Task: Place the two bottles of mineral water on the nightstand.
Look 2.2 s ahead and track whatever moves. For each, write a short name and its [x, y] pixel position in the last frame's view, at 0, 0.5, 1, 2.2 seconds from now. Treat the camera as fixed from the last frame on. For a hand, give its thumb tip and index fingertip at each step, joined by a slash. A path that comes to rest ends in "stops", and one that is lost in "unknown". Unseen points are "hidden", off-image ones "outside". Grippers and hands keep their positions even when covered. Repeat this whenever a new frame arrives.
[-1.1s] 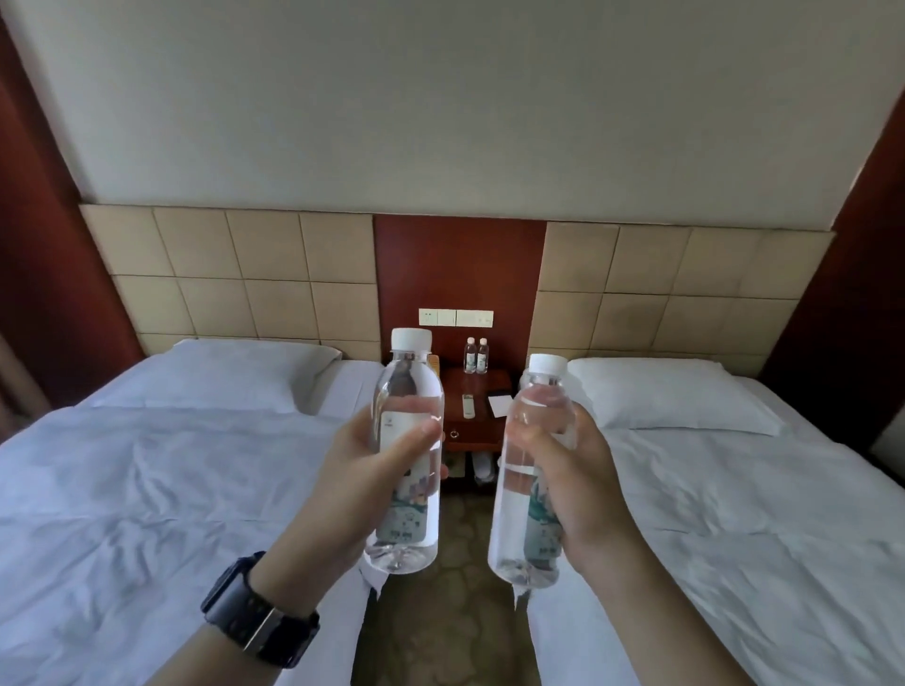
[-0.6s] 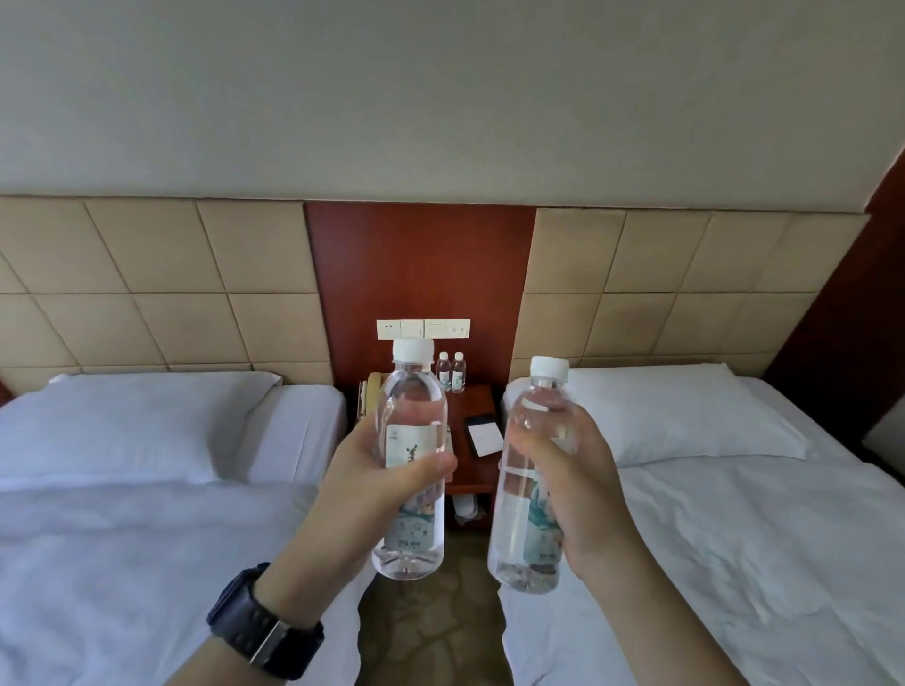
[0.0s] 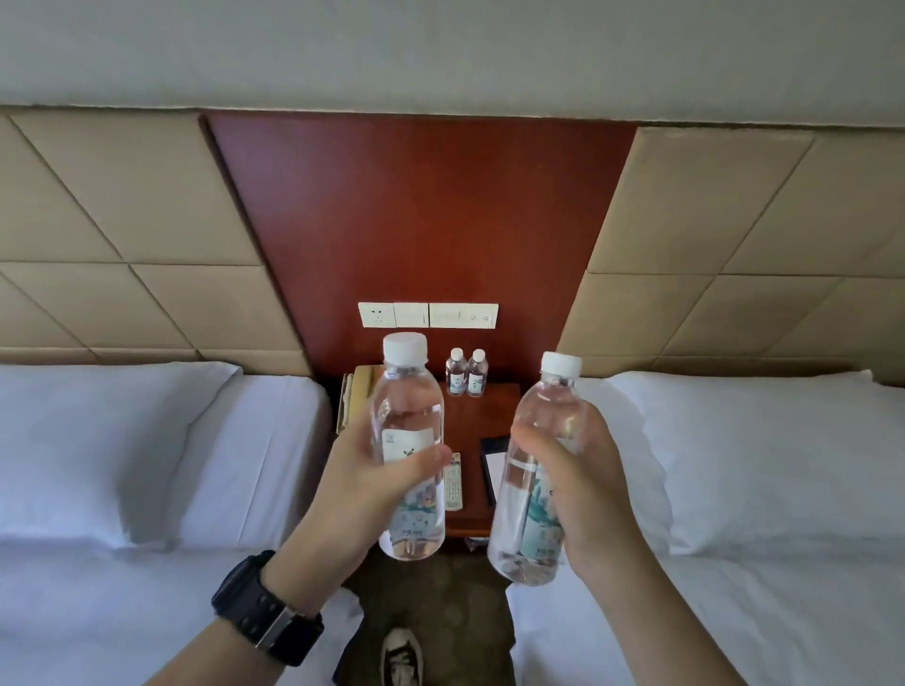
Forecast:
clear water bottle with white cap: [409, 450] [427, 363] [434, 386] [430, 374]
clear water bottle with white cap: [539, 471] [503, 371] [503, 388] [506, 374]
left hand: [446, 456]/[431, 406] [444, 375]/[431, 353] [446, 395]/[434, 378] [440, 398]/[440, 383]
right hand: [510, 422]/[531, 404] [486, 365]/[511, 346] [489, 388]/[510, 375] [488, 396]/[493, 383]

